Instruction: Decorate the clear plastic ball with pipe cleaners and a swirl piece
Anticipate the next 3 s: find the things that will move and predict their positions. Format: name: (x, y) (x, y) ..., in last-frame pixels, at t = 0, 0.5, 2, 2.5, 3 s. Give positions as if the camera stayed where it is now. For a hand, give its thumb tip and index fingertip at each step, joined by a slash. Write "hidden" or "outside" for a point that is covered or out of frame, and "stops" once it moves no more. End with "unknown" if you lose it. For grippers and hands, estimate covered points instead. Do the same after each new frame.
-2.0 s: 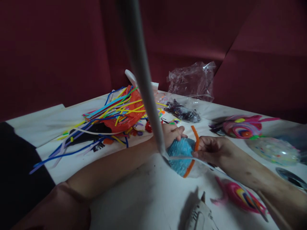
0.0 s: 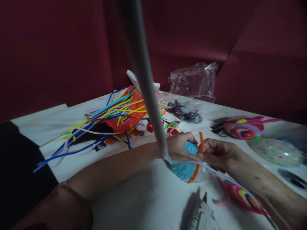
left hand: (207, 166)/(198, 149) (205, 167)/(198, 148) (203, 161)/(196, 151) unknown
right hand: (199, 155)/(204, 157) (197, 154)/(203, 154) (194, 147)/(202, 154) (196, 151)/(201, 154) (198, 148)/(202, 152)

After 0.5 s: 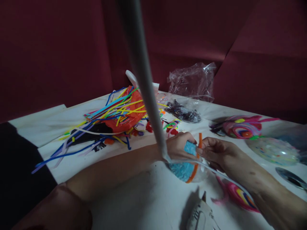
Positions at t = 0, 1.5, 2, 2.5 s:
right hand: (196, 154)/(202, 154) (193, 146)/(201, 154) (195, 151)/(200, 154) (197, 148)/(200, 152)

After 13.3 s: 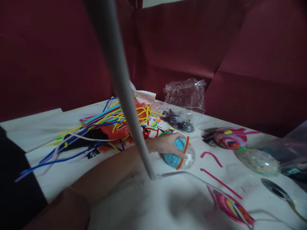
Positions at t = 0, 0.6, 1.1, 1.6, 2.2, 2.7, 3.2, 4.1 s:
clear plastic ball with blue wrapping: (179, 154) (180, 154) (184, 158) (187, 160) (189, 163) (190, 165) (190, 165) (184, 165)
orange pipe cleaner: (184, 154) (186, 153) (191, 159) (193, 161) (194, 165) (195, 166) (196, 167) (189, 169)
left hand: (186, 160)/(186, 141) (187, 161)/(186, 140) (193, 171)/(192, 144) (194, 173)/(193, 147) (192, 177)/(196, 152) (196, 180)/(196, 154) (197, 184)/(201, 147) (191, 168)/(189, 153)

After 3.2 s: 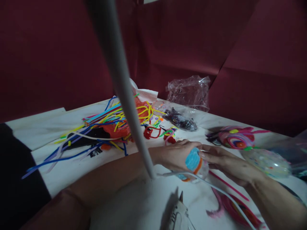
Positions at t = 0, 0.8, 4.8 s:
clear plastic ball with blue wrapping: (192, 165) (186, 164) (173, 164)
orange pipe cleaner: (199, 167) (192, 168) (173, 164)
left hand: (200, 184)/(205, 146) (194, 168)/(192, 153) (175, 172)/(175, 147)
right hand: (198, 153)/(190, 148) (194, 154)/(187, 144) (213, 164)/(209, 170)

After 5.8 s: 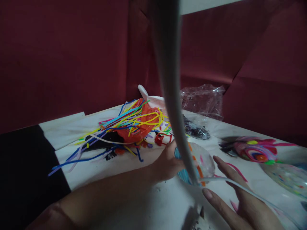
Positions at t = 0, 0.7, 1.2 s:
clear plastic ball with blue wrapping: (197, 164) (201, 170) (200, 171)
left hand: (201, 165)/(193, 148) (206, 176)/(195, 152) (204, 177)/(192, 151)
right hand: (210, 184)/(220, 168) (209, 176)/(212, 158) (206, 178)/(211, 159)

